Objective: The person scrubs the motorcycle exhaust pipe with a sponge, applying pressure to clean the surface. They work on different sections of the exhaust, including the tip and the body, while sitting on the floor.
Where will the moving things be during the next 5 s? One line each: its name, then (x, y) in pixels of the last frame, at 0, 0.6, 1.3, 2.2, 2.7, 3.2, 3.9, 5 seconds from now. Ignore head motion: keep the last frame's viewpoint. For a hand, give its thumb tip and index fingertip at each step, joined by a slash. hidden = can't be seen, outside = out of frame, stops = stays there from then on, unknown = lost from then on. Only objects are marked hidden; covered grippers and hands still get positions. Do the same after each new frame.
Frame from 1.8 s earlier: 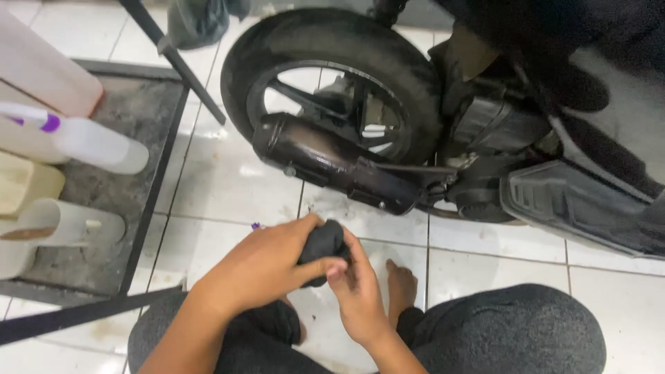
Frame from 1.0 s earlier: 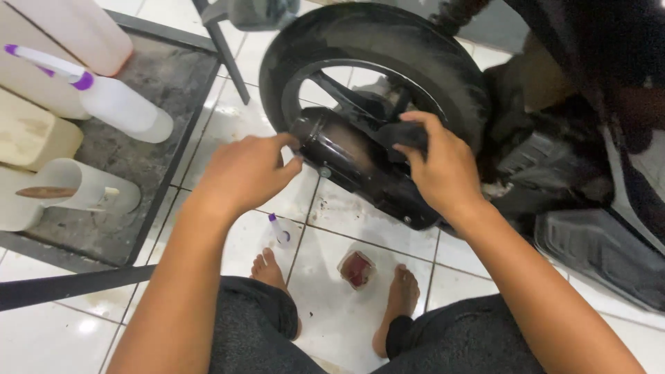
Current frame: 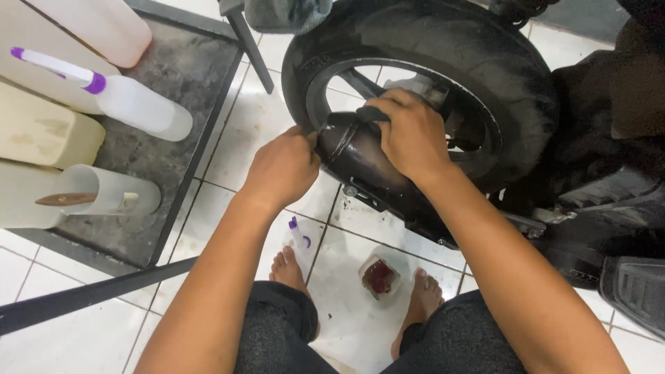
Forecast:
black sponge: (374, 114) (375, 114) (375, 119) (379, 129) (373, 134) (380, 127) (381, 129) (376, 125)
right hand: (383, 120)/(367, 105) (385, 119)/(368, 104) (384, 122)/(365, 107) (391, 138)/(378, 122) (364, 142)/(375, 121) (370, 129)/(371, 125) (376, 135)/(377, 131) (369, 126)/(373, 125)

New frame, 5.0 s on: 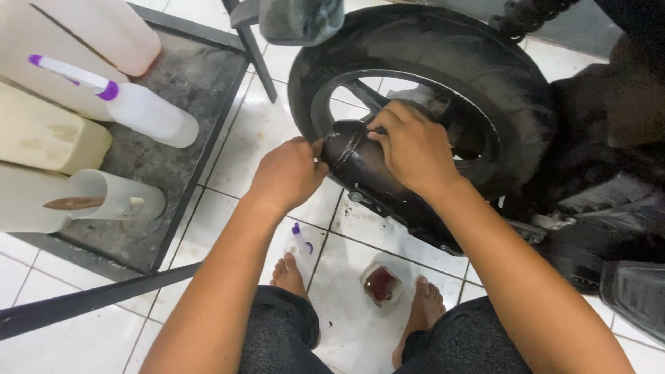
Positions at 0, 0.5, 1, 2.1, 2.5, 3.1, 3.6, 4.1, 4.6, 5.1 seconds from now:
black sponge: (380, 132) hidden hidden hidden hidden (397, 142) (390, 148) (382, 142) (395, 143) (400, 148)
right hand: (373, 133)/(377, 132) (378, 134)/(379, 132) (385, 139)/(385, 137) (380, 142)/(379, 138) (379, 134)/(380, 132) (391, 146)/(389, 142) (384, 152)/(384, 149) (378, 145)/(375, 141) (384, 143)/(382, 139) (394, 152)/(391, 149)

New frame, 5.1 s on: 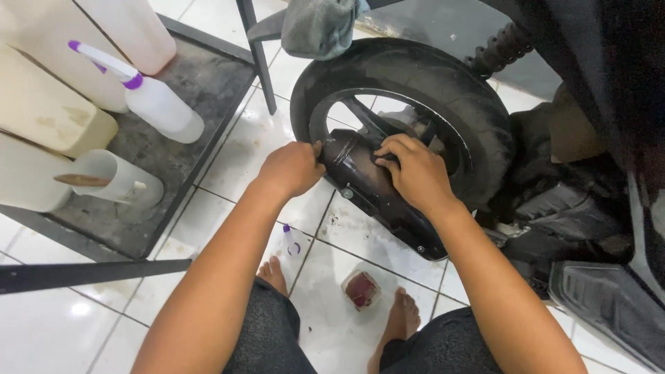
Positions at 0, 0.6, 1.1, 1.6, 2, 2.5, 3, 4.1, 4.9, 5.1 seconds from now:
black sponge: (389, 157) (394, 164) (388, 162) (389, 156) (400, 165) (400, 167) (393, 160) (408, 165) (402, 167) (407, 170)
left hand: (318, 167)/(314, 153) (316, 158)/(308, 154) (313, 158)/(305, 154) (308, 164)/(307, 157) (298, 161)/(303, 152) (297, 158)/(306, 150) (283, 158)/(319, 143) (311, 162)/(317, 151) (319, 173)/(322, 150) (318, 177)/(320, 149)
right hand: (383, 160)/(381, 157) (392, 166)/(388, 166) (385, 161)/(383, 160) (388, 158)/(386, 156) (396, 167)/(396, 166) (397, 170)/(395, 167) (392, 163)/(388, 159) (399, 174)/(404, 163) (393, 172)/(403, 176) (400, 177)/(410, 180)

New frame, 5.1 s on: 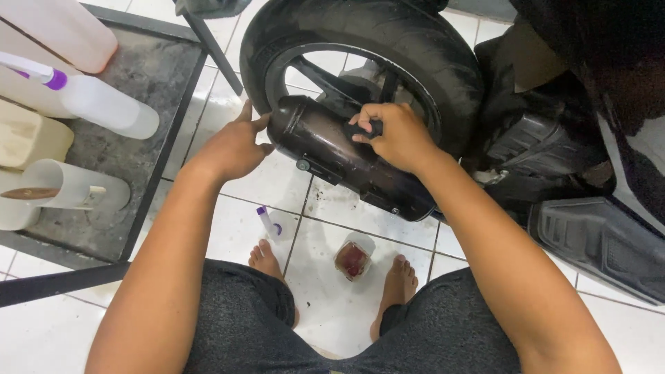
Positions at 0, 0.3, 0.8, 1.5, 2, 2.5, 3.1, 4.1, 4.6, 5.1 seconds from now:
black sponge: (367, 129) (384, 138) (381, 140) (383, 138) (380, 134) (379, 131) (385, 134) (403, 137) (393, 139) (390, 143)
left hand: (268, 151)/(269, 121) (270, 148)/(269, 123) (265, 141)/(269, 124) (272, 132)/(269, 121) (262, 101)/(247, 117) (271, 98)/(254, 112) (276, 99)/(259, 113) (270, 99)/(254, 113) (270, 101)/(254, 112) (271, 103)/(260, 112)
right hand: (362, 138)/(372, 140) (384, 147)/(386, 149) (388, 150)/(381, 154) (392, 149)/(383, 153) (385, 143)/(378, 147) (386, 141)/(378, 147) (395, 140)/(385, 147) (413, 145)/(404, 149) (398, 144)/(392, 147) (397, 148)/(390, 153)

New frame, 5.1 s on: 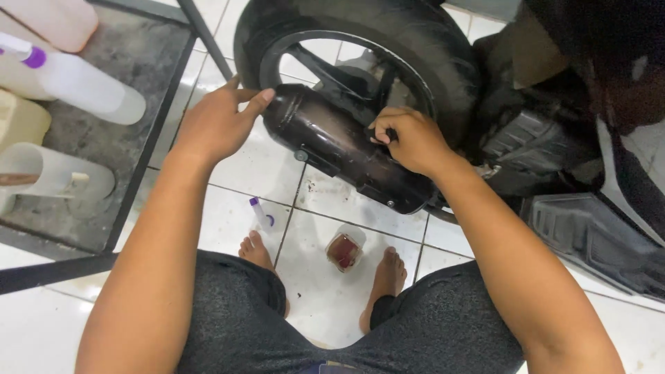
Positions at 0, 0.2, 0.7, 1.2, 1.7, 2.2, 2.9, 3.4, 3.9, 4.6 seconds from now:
black sponge: (388, 135) (394, 126) (388, 129) (404, 140) (401, 133) (386, 127) (394, 131) (398, 136) (409, 142) (406, 136)
left hand: (271, 89)/(257, 98) (270, 89)/(258, 98) (266, 91)/(252, 100) (271, 93)/(254, 103) (269, 94)/(251, 103) (273, 93)/(256, 101) (285, 98)/(263, 103) (282, 99)/(261, 104) (280, 101)/(261, 106) (283, 106)/(264, 108)
right hand: (394, 140)/(387, 145) (402, 133)/(394, 137) (393, 135)/(386, 140) (411, 149)/(400, 153) (411, 142)/(400, 150) (396, 136)/(386, 143) (402, 137)/(392, 144) (403, 148)/(396, 151) (394, 150)/(405, 153) (390, 145)/(399, 149)

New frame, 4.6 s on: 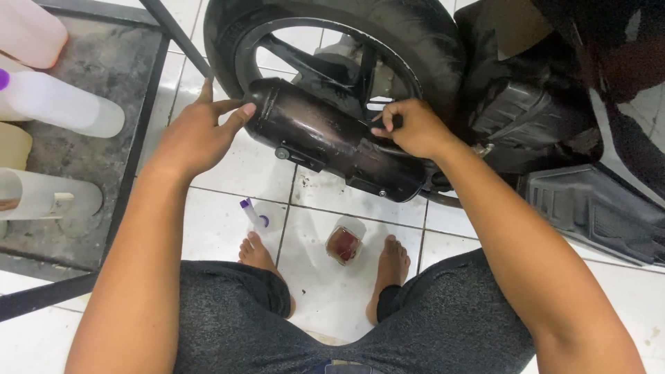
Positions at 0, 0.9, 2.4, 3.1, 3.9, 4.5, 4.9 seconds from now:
black sponge: (392, 122) (405, 124) (385, 122) (386, 115) (384, 142) (366, 146) (362, 148)
right hand: (376, 132)/(386, 136) (392, 136)/(396, 137) (386, 137)/(376, 137) (371, 130)/(374, 120) (392, 151)/(375, 149) (382, 147)/(361, 154) (374, 150)/(358, 157)

